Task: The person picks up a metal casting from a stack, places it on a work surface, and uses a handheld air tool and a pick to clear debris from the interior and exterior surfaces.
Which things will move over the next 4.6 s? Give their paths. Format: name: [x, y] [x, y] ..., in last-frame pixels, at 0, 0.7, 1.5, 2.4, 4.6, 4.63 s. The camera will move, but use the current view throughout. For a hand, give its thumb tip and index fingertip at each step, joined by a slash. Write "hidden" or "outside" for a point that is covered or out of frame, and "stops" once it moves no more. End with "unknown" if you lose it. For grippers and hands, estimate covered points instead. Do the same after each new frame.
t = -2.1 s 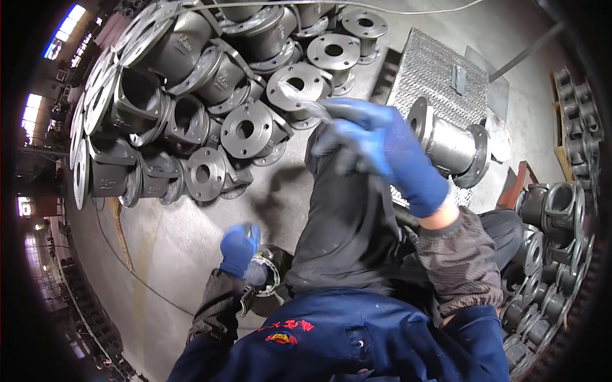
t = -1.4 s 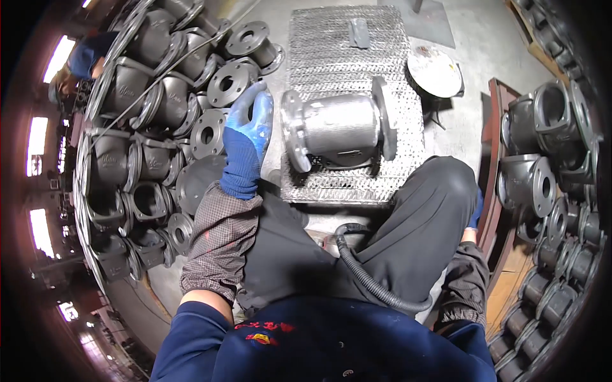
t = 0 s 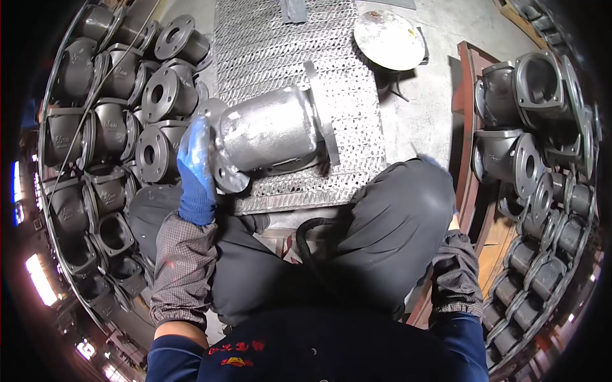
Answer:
long thin metal pick: hidden [408, 80] [426, 54] [340, 210] [336, 195] [336, 195]
left hand: [212, 138]/[203, 119] [206, 142]/[199, 119] [212, 128]/[209, 113] [321, 253]/[321, 259] [300, 236]/[311, 222] [300, 236]/[311, 222]
right hand: [422, 168]/[422, 152] [418, 90]/[410, 78] [429, 64]/[417, 53] [336, 182]/[338, 151] [328, 160]/[328, 136] [328, 160]/[328, 136]

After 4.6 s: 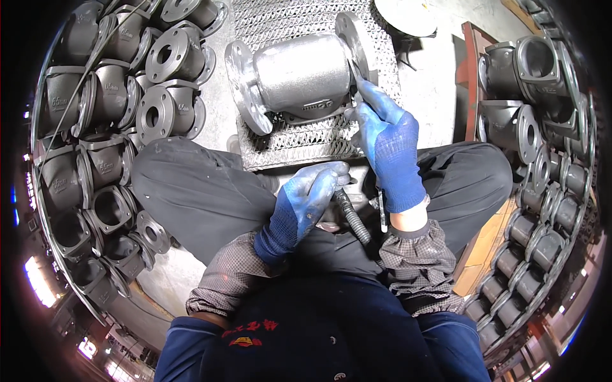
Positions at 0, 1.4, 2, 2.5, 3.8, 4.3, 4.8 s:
gray flanged metal valve casting: [302, 76] [318, 79] [288, 73] [304, 71] [305, 84] [292, 78] [296, 73]
long thin metal pick: [368, 138] [462, 114] [465, 106] [414, 88] [380, 91] [402, 70] [359, 39]
left hand: [332, 180]/[341, 168] [338, 52]/[326, 48] [341, 105]/[333, 78] [207, 64]/[217, 58] [213, 11]/outside [193, 15]/[214, 7] [224, 18]/[251, 5]
right hand: [362, 103]/[360, 82] [474, 69]/[454, 44] [476, 69]/[459, 42] [414, 64]/[401, 48] [367, 81]/[364, 62] [407, 33]/[391, 25] [342, 17]/[335, 9]

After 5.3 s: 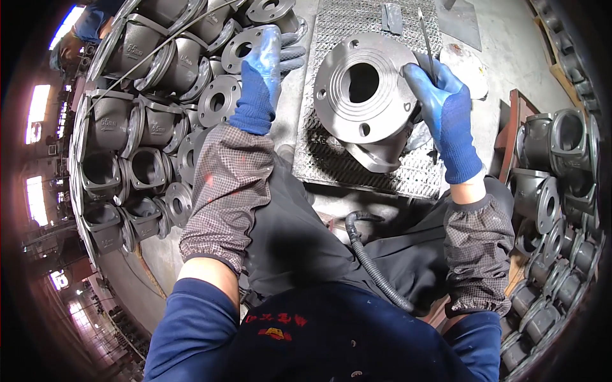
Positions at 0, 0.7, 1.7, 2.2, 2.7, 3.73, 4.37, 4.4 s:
gray flanged metal valve casting: [370, 100] [374, 137] [408, 115] [403, 103] [382, 103] [378, 141] [352, 137] [356, 137]
long thin metal pick: [432, 78] [454, 115] [472, 152] [444, 148] [441, 140] [471, 148] [430, 131] [434, 132]
left hand: [269, 28]/[292, 33] [335, 84]/[340, 76] [386, 68]/[379, 71] [390, 86]/[376, 71] [354, 58]/[358, 41] [336, 103]/[344, 97] [305, 96]/[317, 95] [308, 96]/[318, 94]
right hand: [408, 67]/[415, 57] [431, 113]/[427, 86] [466, 124]/[457, 124] [446, 122]/[432, 123] [438, 111]/[425, 104] [449, 144]/[442, 124] [407, 112]/[398, 111] [409, 113]/[400, 113]

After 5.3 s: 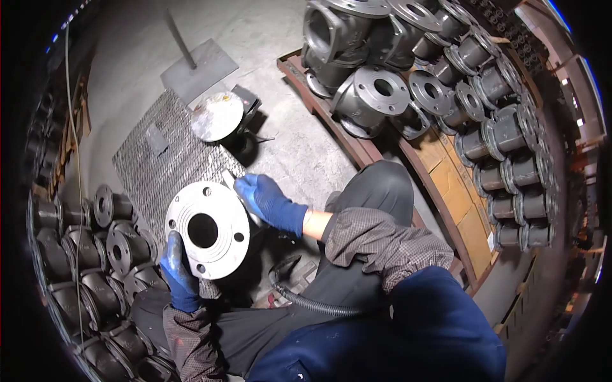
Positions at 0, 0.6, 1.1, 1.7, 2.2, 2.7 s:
gray flanged metal valve casting: [212, 227] [431, 79] [451, 81] hidden hidden hidden
long thin metal pick: hidden hidden [454, 114] [458, 116] [350, 191] [138, 311]
left hand: [184, 244]/[180, 229] [411, 48]/[413, 35] [454, 65]/[441, 47] [269, 182]/[263, 184] [111, 310]/[109, 304] [215, 362]/[198, 368]
right hand: [234, 177]/[235, 188] [476, 101]/[466, 94] [480, 88]/[473, 89] [459, 88]/[451, 80] [164, 81]/[154, 78] [86, 293]/[90, 289]

